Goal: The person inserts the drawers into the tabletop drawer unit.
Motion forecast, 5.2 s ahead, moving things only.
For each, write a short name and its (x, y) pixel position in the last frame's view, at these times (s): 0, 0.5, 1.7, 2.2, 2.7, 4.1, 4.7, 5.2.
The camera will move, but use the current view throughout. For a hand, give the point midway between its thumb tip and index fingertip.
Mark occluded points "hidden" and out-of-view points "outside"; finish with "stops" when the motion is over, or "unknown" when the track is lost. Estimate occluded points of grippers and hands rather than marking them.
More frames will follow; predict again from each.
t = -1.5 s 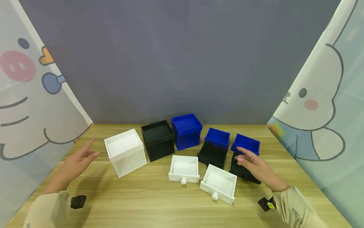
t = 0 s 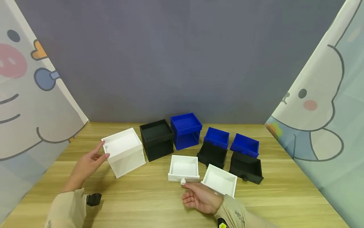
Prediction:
white drawer with knob: (184, 168) (183, 168) (156, 171) (137, 180) (136, 179) (133, 172) (132, 169) (131, 167)
right hand: (181, 191) (181, 185) (159, 185) (141, 194) (135, 195) (132, 187) (131, 185) (130, 182)

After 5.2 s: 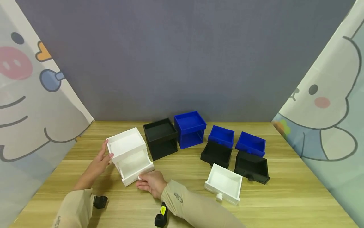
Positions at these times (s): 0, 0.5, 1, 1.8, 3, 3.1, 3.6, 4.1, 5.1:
right hand: (134, 181) (134, 180) (133, 175) (132, 171) (166, 184) (171, 188) (203, 200) (218, 209) (229, 205)

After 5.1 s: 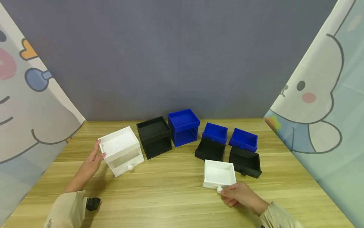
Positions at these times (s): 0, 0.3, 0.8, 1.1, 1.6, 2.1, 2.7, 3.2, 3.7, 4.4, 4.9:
white drawer with knob: (220, 175) (220, 174) (219, 174) (219, 174) (211, 172) (194, 169) (178, 168) (163, 171) (147, 170) (131, 170) (130, 168)
right hand: (223, 201) (222, 198) (218, 195) (216, 195) (211, 191) (195, 188) (178, 188) (164, 190) (149, 191) (133, 188) (131, 186)

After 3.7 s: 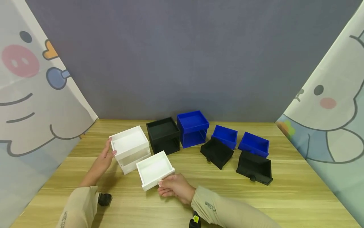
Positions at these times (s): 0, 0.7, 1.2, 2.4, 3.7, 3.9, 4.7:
white drawer with knob: (155, 170) (139, 168) (139, 166) (136, 163) (136, 162) (136, 161) (134, 158)
right hand: (156, 190) (141, 186) (138, 184) (134, 180) (135, 173) (135, 171) (131, 166)

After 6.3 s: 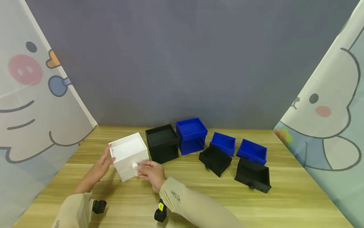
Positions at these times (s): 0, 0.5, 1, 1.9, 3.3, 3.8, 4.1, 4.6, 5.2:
black drawer with knob: (216, 160) (216, 160) (216, 160) (215, 158) (212, 158) (202, 156) (193, 159) (178, 163) (169, 163)
left hand: (107, 152) (107, 151) (131, 134) (145, 138) stops
right hand: (136, 170) (177, 166) (205, 168) (208, 171) (208, 169) (200, 169) (191, 174) (177, 178) (169, 179)

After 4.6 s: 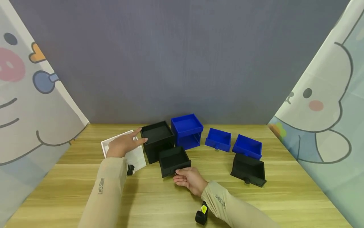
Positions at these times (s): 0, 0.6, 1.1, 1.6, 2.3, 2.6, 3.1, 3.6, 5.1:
black drawer with knob: (174, 161) (165, 162) (164, 163) (163, 163) (165, 159) (164, 159) (164, 159) (164, 158) (162, 154)
right hand: (173, 176) (165, 177) (164, 178) (164, 178) (165, 174) (165, 175) (167, 172) (167, 171) (162, 163)

